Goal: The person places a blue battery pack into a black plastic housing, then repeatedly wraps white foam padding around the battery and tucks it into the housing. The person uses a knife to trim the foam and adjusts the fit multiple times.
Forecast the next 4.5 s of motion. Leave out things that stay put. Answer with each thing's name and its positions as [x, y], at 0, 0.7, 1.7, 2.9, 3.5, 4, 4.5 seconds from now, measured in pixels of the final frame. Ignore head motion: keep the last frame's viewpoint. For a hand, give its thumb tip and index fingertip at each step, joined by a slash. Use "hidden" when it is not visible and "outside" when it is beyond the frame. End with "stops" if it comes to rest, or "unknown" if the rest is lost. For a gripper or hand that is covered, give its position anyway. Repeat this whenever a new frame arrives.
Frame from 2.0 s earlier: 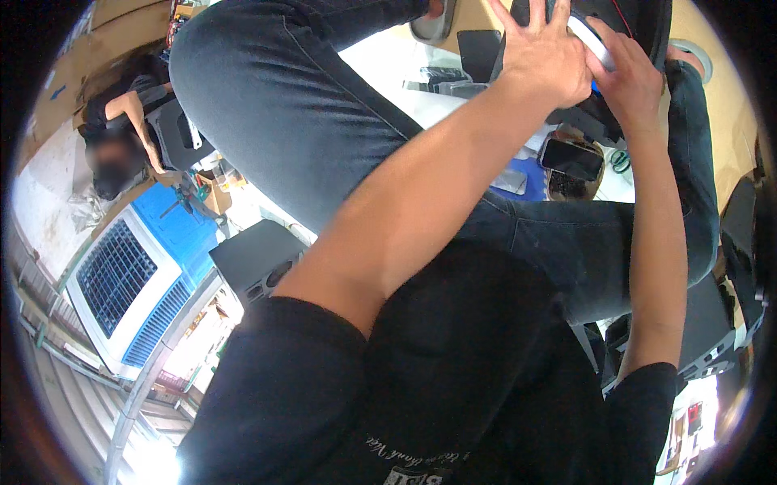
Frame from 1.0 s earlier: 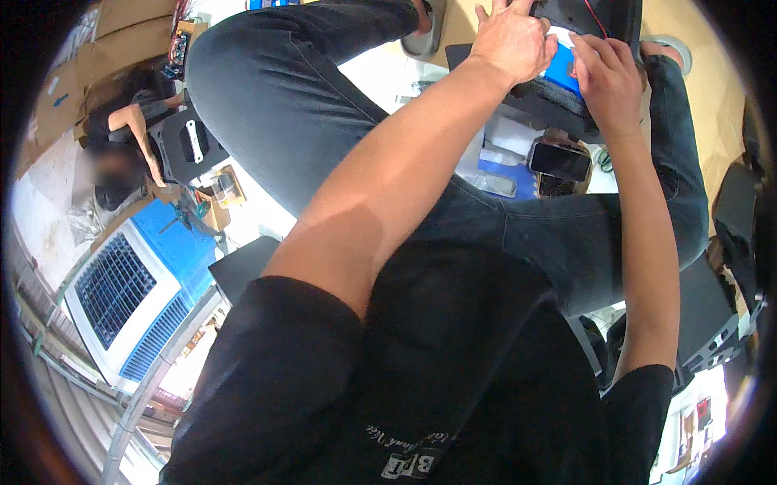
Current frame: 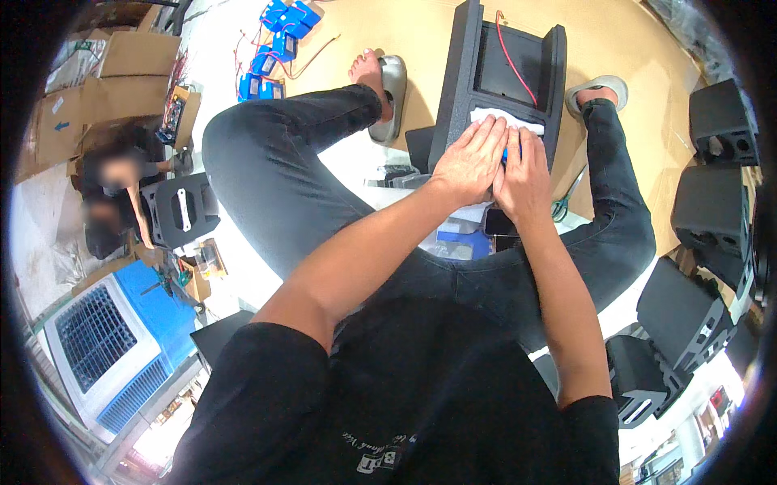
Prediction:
left hand: [498, 165]/[505, 127] [502, 158]/[510, 123] [494, 167]/[500, 131] [487, 166]/[485, 121] [486, 176]/[486, 121] [477, 176]/[477, 127] [493, 179]/[507, 125]
right hand: [502, 160]/[514, 127] [506, 154]/[515, 125] [507, 150]/[510, 126] [494, 142]/[493, 115] [505, 140]/[490, 110] [491, 132]/[480, 109] [518, 160]/[521, 126]

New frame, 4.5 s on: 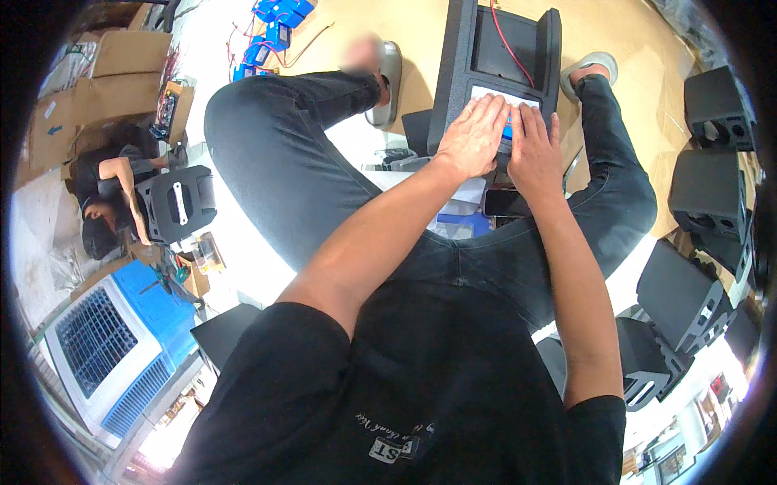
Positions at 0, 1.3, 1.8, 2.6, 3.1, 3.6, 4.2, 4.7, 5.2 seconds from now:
white foam padding strip: [505, 98] [502, 96] [502, 95] [504, 98] [503, 99] [486, 87] stops
left hand: [491, 158]/[504, 104] [490, 155]/[505, 108] [481, 138]/[492, 99] [471, 141]/[483, 100] [471, 137]/[481, 100] [480, 170]/[482, 124] [484, 157]/[499, 127] [477, 145]/[475, 106] [460, 138]/[418, 91]
right hand: [516, 139]/[518, 106] [508, 128]/[512, 111] [499, 130]/[500, 100] [495, 141]/[492, 97] [494, 138]/[491, 100] [521, 145]/[542, 111] [517, 120]/[556, 111] [526, 112]/[558, 107] [490, 111]/[516, 62]

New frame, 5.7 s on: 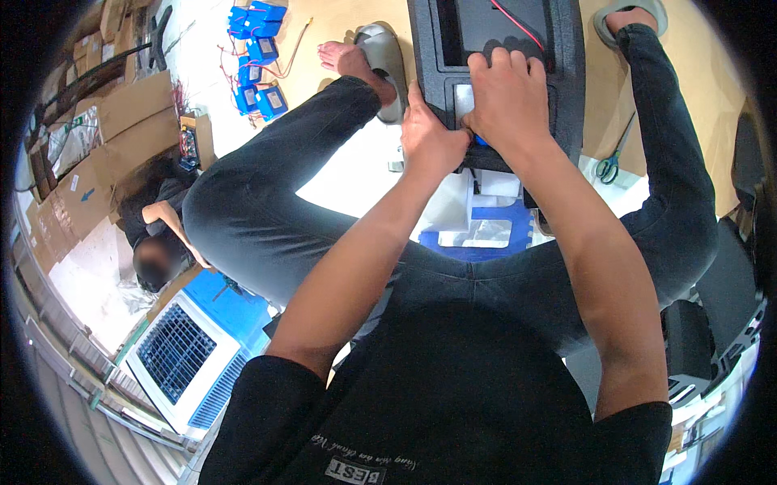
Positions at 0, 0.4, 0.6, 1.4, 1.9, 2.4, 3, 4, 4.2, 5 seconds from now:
black plastic housing: [498, 61] [507, 55] [507, 61] [511, 63] [526, 62] [526, 67] [509, 75] [520, 70] [522, 71] [519, 78]
left hand: [463, 130]/[409, 87] [476, 128]/[419, 80] [472, 127]/[414, 80] [487, 104]/[418, 70] [496, 104]/[433, 67] [504, 101]/[437, 66] [466, 90]/[422, 68] [477, 92]/[422, 66] [478, 91]/[424, 66] [447, 78]/[425, 65]
right hand: [477, 112]/[481, 71] [482, 104]/[489, 68] [479, 100]/[485, 62] [607, 102]/[615, 90] [625, 90]/[633, 80] [641, 102]/[645, 88] [584, 131]/[592, 137] [580, 107]/[583, 110] [582, 103]/[586, 107] [581, 97]/[583, 103]

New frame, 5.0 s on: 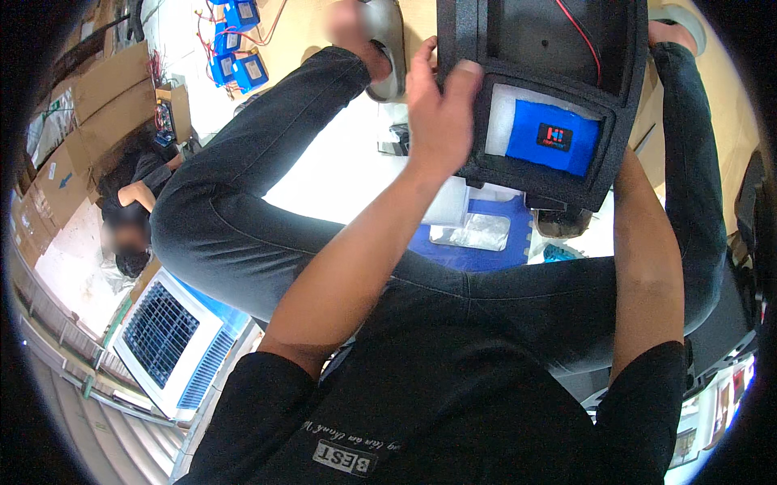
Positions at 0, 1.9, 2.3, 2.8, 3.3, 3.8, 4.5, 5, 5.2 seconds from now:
black plastic housing: [546, 73] [536, 127] stops
long knife with black handle: hidden [712, 157] [706, 166] [660, 215] [669, 184] [664, 197] [668, 204] [683, 196] [735, 190]
large white foam sheet: [439, 202] [323, 183] [463, 10] [455, 49] [516, 137] [631, 135] [643, 151] [627, 152] [562, 123]
left hand: [464, 64]/[434, 42] [365, 222]/[460, 184] [521, 115]/[592, 122] [493, 133]/[501, 133] [450, 190]/[432, 101] [503, 159]/[521, 35] [523, 152]/[561, 41] [510, 146]/[542, 31] [496, 143]/[499, 31]
right hand: [598, 95]/[599, 100] [673, 156]/[676, 145] [666, 154]/[665, 152] [688, 184]/[703, 108] [652, 162]/[670, 91] [679, 163]/[696, 124] [693, 173]/[710, 141] [681, 170]/[694, 141] [686, 173]/[691, 139]

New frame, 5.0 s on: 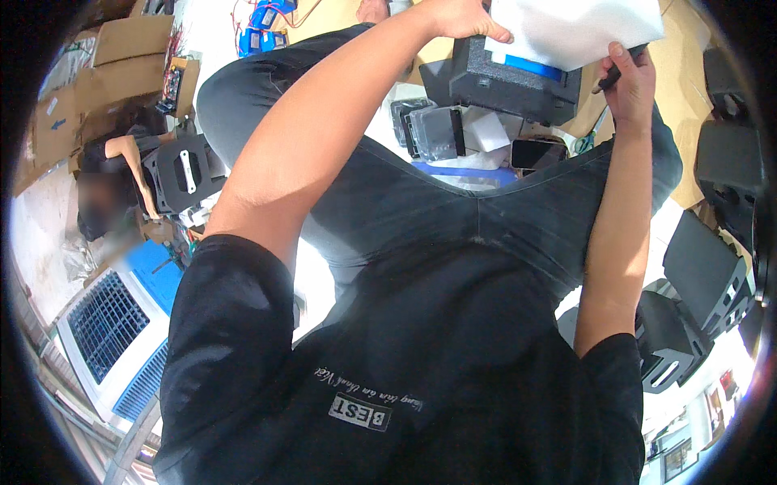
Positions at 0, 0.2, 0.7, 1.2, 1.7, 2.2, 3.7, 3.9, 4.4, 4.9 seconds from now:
long knife with black handle: [622, 64] [648, 47] [610, 11] [601, 10] [545, 49] [545, 56] [538, 84] [534, 86] [529, 68] [581, 41]
large white foam sheet: [573, 27] [539, 15] outside [485, 17] [459, 13] [465, 11] [468, 19] [467, 17] [479, 5] outside
left hand: [510, 37]/outside [505, 22]/outside [490, 47]/[497, 44] [513, 57]/outside [496, 51]/outside [501, 51]/[497, 0] [501, 50]/[501, 5] [501, 49]/[503, 2] [542, 47]/outside outside
right hand: [609, 41]/[614, 34] [614, 44]/[614, 38] [562, 25]/[566, 16] [562, 60]/[577, 35] [553, 112]/[544, 117] [540, 105]/[554, 109] [531, 116]/[546, 125] [527, 103]/[542, 114] [524, 87]/[530, 89] [542, 44]/[547, 49]

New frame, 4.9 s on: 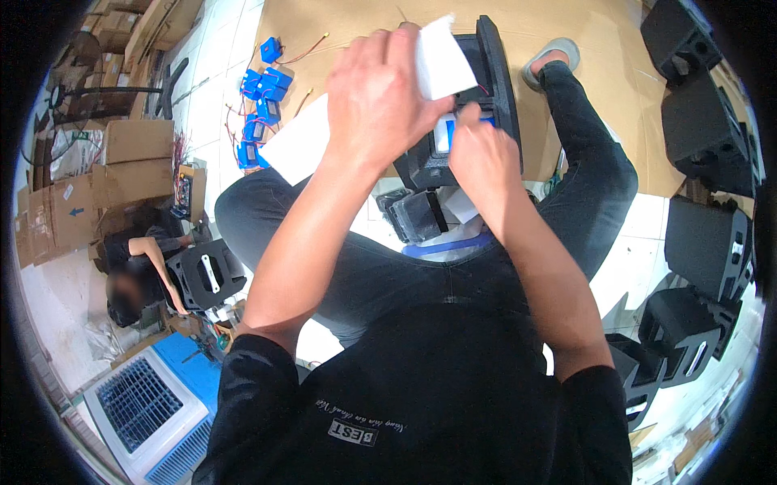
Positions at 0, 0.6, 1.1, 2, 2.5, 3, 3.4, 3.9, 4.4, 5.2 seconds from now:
long knife with black handle: [505, 104] [547, 53] [534, 87] [476, 137] [446, 168] [441, 173] [435, 175] [429, 171] [439, 160] [482, 133]
large white foam sheet: [370, 103] [320, 143] [317, 191] stops
small white foam piece: hidden hidden [361, 141] [417, 165] [408, 168] [405, 177] [404, 175] [406, 166] [418, 162] [401, 139]
left hand: [437, 90]/[409, 32] [284, 111]/[250, 93] [337, 146]/[340, 146] [427, 198]/[404, 145] [419, 200]/[394, 145] [416, 210]/[393, 154] [414, 204]/[392, 149] [411, 201]/[386, 143] [416, 198]/[391, 140] [412, 184]/[380, 134]
right hand: [466, 130]/[471, 131] [551, 94]/[563, 95] [522, 123]/[533, 124] [465, 192]/[470, 197] [456, 241]/[466, 236] [453, 251]/[463, 242] [446, 250]/[460, 243] [443, 250]/[460, 240] [447, 244]/[464, 231] [463, 214]/[475, 207]

